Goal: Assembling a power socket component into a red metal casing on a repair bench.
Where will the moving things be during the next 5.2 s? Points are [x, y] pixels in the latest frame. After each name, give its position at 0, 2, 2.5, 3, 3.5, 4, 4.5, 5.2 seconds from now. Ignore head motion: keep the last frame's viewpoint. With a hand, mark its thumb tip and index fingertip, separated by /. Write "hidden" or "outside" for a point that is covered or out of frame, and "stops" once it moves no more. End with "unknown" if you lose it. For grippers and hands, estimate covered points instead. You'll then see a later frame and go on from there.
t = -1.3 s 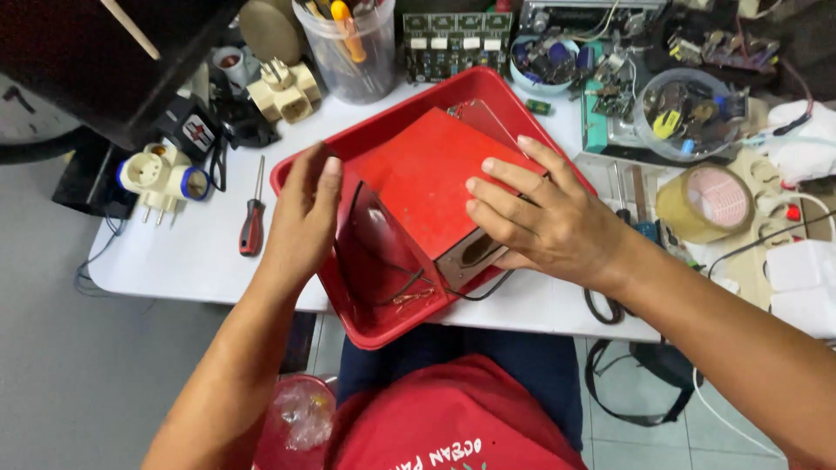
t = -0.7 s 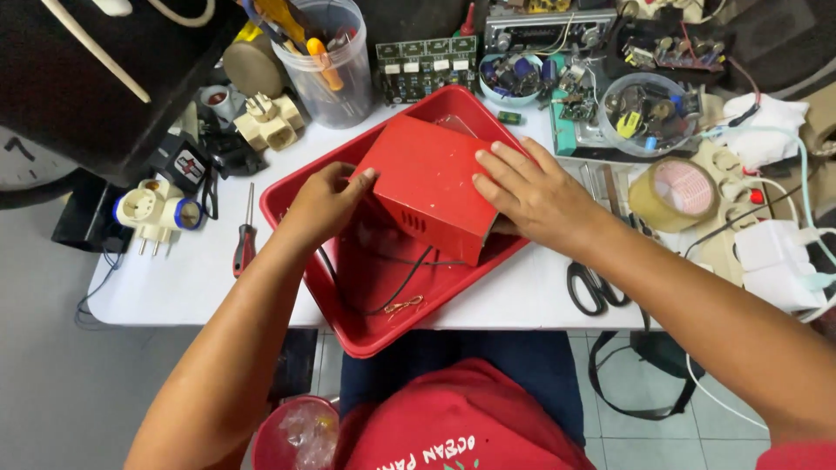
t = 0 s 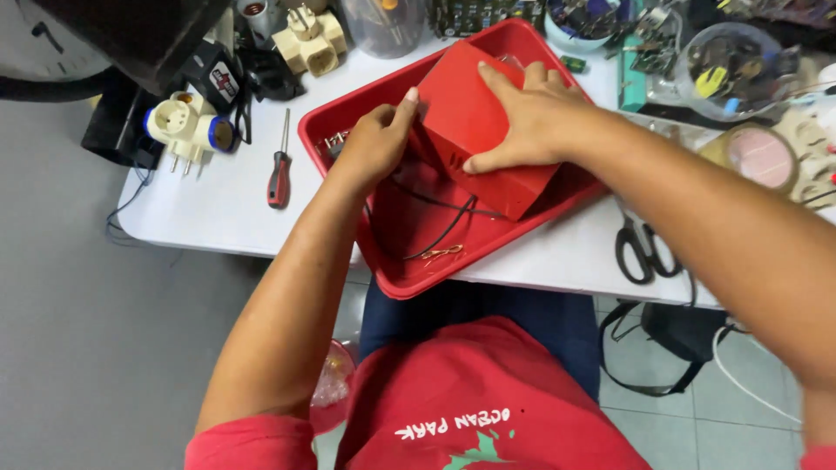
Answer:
red metal casing: [486, 124] [438, 3] [509, 64] [592, 81] [537, 89] [485, 103] stops
grey power socket unit with cord: hidden [513, 159] [513, 159] [481, 140] [472, 153] [463, 175] [471, 175] [474, 183]
left hand: [415, 89]/[414, 124] outside [393, 69]/[393, 94] [435, 184]/[445, 164] [458, 203]/[443, 169] [403, 169]/[398, 151] [390, 166]/[406, 101] [399, 158]/[409, 105]
right hand: [464, 170]/[484, 59] outside unknown

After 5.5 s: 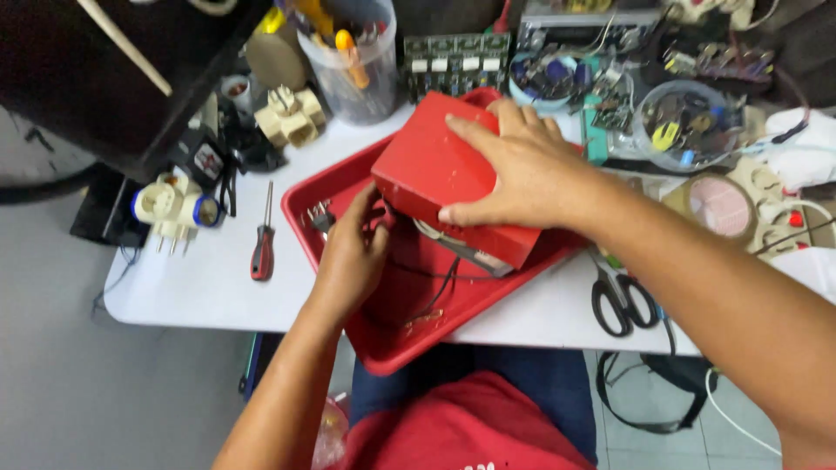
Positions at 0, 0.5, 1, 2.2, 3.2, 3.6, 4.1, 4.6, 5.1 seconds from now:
red metal casing: [451, 172] [456, 171] [460, 178] [469, 181] [466, 180] [460, 183] [462, 171] [461, 176] [463, 140]
grey power socket unit with cord: [457, 248] [456, 245] hidden [439, 233] [430, 236] [433, 245] [438, 234] [438, 223] [448, 220]
left hand: [379, 227]/[382, 179] [382, 227]/[379, 176] [374, 185]/[388, 184] [355, 227]/[358, 233] [506, 339]/[492, 283] [500, 316]/[492, 286] [501, 308]/[498, 267] [423, 255]/[424, 250] [383, 223]/[378, 182]
right hand: [441, 219]/[451, 114] [444, 222]/[452, 120] [454, 241]/[459, 125] [453, 224]/[467, 129] [451, 231]/[463, 134] [451, 229]/[462, 132] [455, 220]/[457, 123] [457, 218]/[459, 123] [463, 179]/[471, 83]

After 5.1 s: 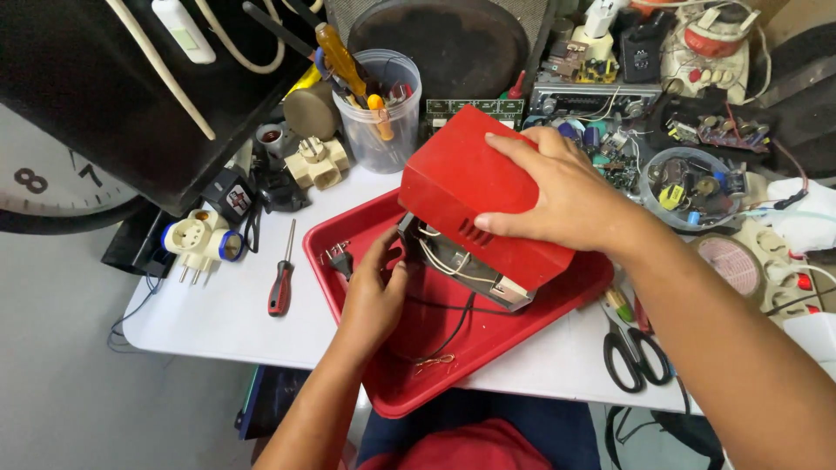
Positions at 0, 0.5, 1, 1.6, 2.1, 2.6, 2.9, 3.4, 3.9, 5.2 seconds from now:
red metal casing: [483, 193] [460, 203] [468, 220] [463, 194] [457, 213] [463, 222] [465, 222] [478, 219] stops
grey power socket unit with cord: [464, 265] [472, 273] [475, 284] [471, 273] [470, 279] [475, 286] [487, 291] [487, 291] [511, 292] [508, 286]
left hand: [402, 265]/[399, 226] [389, 269]/[396, 234] [387, 270]/[390, 226] [391, 270]/[401, 228] [381, 266]/[385, 245] [392, 269]/[398, 227] [402, 248]/[382, 219] [419, 204]/[417, 189] [421, 204]/[417, 183] [420, 197]/[392, 172]
right hand: [482, 230]/[492, 142] [436, 243]/[450, 162] [449, 256]/[460, 177] [454, 232]/[459, 142] [444, 248]/[444, 167] [449, 253]/[451, 172] [449, 252]/[454, 173] [574, 212]/[575, 173] [522, 300]/[535, 272] [569, 280]/[577, 244]

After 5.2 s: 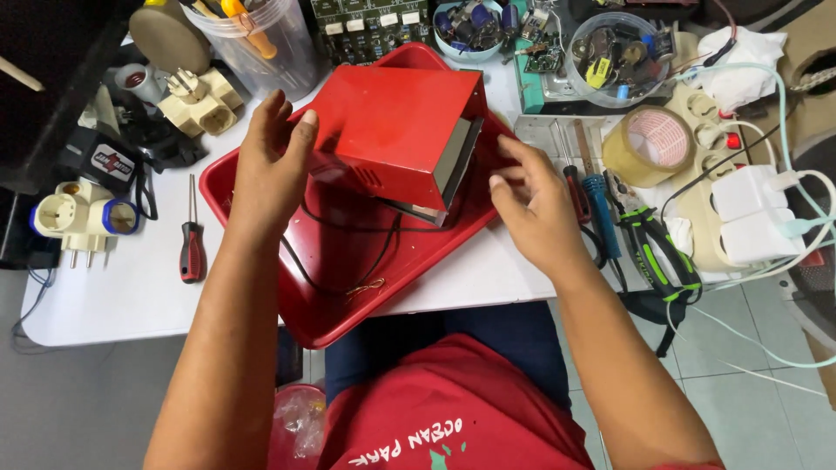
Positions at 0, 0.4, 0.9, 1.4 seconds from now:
left hand: [313, 116]/[280, 93] [324, 121]/[287, 89] [212, 96]/[249, 58] outside
right hand: [496, 182]/[500, 141] [500, 173]/[489, 153] [547, 122]/[543, 65] unknown

